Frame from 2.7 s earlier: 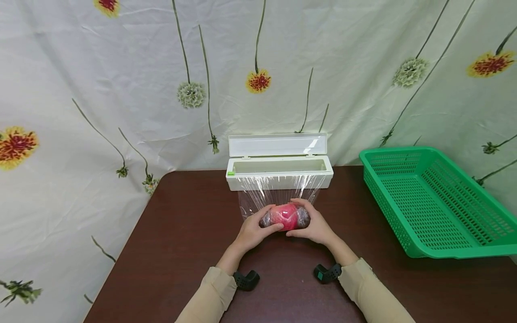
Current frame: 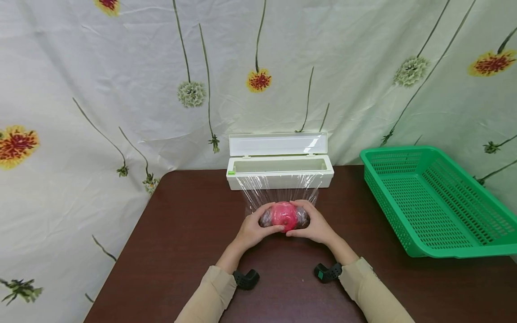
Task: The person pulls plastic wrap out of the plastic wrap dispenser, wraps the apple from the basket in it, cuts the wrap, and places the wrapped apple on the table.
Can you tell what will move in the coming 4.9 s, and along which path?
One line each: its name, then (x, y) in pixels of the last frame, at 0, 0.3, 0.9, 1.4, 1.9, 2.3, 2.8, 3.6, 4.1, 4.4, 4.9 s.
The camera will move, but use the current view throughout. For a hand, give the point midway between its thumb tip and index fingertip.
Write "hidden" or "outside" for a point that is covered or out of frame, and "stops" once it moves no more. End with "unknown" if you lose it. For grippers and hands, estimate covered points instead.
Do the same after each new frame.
red apple in clear plastic wrap: (284, 216) (284, 214) (283, 209) (283, 206) (283, 202) (282, 200) (282, 200) (281, 199) (278, 191) stops
left hand: (269, 215) (269, 213) (269, 211) (267, 206) (266, 202) (265, 200) (265, 199) (256, 196) (234, 183) (224, 179) (222, 172)
right hand: (279, 216) (278, 214) (279, 208) (280, 206) (280, 203) (278, 201) (278, 200) (281, 195) (273, 185) (266, 177) (248, 169)

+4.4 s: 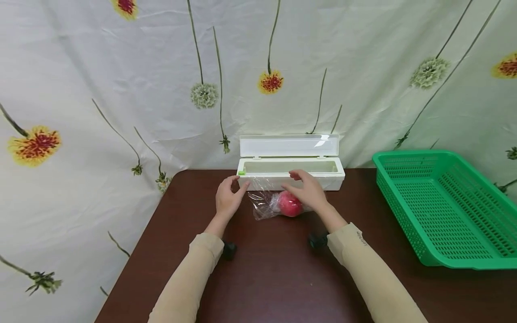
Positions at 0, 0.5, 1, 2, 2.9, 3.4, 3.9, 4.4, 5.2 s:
right hand: (276, 179) (258, 170) (245, 170) (235, 171) (233, 171) (234, 171) (236, 172) (238, 172) (242, 172)

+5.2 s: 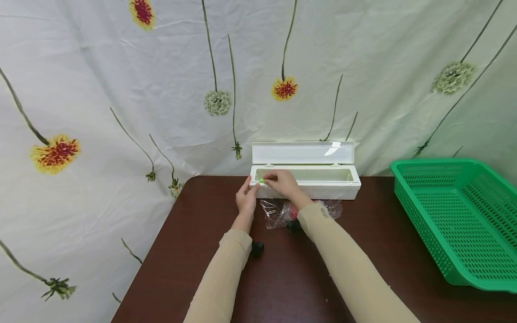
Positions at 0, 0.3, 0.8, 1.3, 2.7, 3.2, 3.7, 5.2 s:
small green slide cutter: (262, 180) (263, 180) (265, 181) (267, 181) (269, 181) (269, 181) (271, 181) (275, 181)
right hand: (254, 180) (255, 180) (257, 180) (259, 180) (261, 181) (261, 181) (262, 181) (266, 181)

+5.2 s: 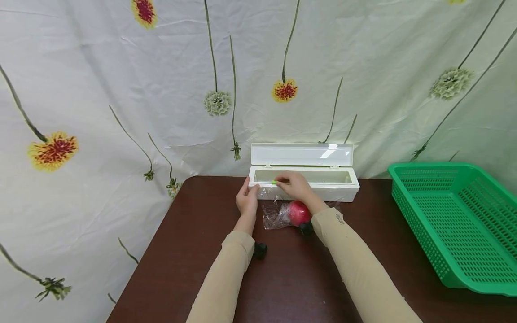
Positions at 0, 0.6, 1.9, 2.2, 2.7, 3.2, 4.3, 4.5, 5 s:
small green slide cutter: (274, 182) (277, 182) (295, 182) (297, 183) (299, 182) (301, 182) (316, 183) (319, 182) (323, 183)
right hand: (265, 182) (268, 182) (286, 182) (288, 182) (289, 182) (292, 182) (307, 182) (309, 181) (314, 182)

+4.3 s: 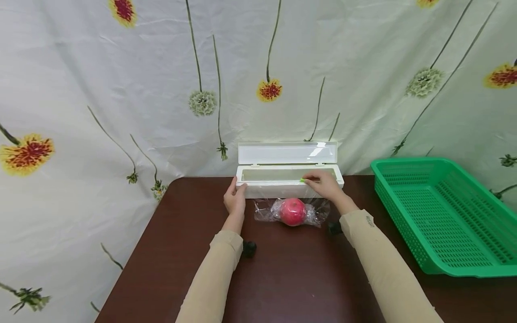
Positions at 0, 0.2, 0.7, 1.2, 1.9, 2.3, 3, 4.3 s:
small green slide cutter: (303, 180) (305, 180) (310, 180) (314, 180) (317, 179) (325, 180) (330, 179) (338, 180)
right hand: (294, 180) (296, 179) (301, 180) (306, 179) (308, 179) (315, 179) (320, 179) (327, 179)

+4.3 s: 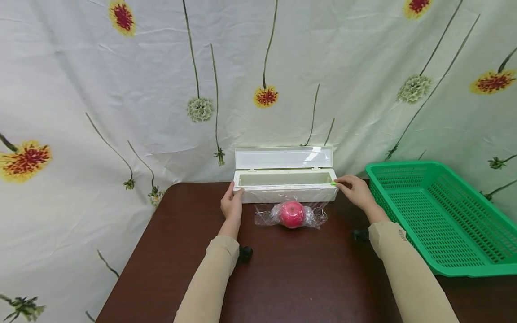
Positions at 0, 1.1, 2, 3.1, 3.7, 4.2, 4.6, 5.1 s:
red apple in clear plastic wrap: (292, 214) (292, 214) (292, 214) (292, 210) (292, 214) (294, 220) (296, 226) (296, 230)
right hand: (323, 183) (325, 181) (320, 186) (290, 208) (289, 213) (290, 219) (292, 225) (293, 229)

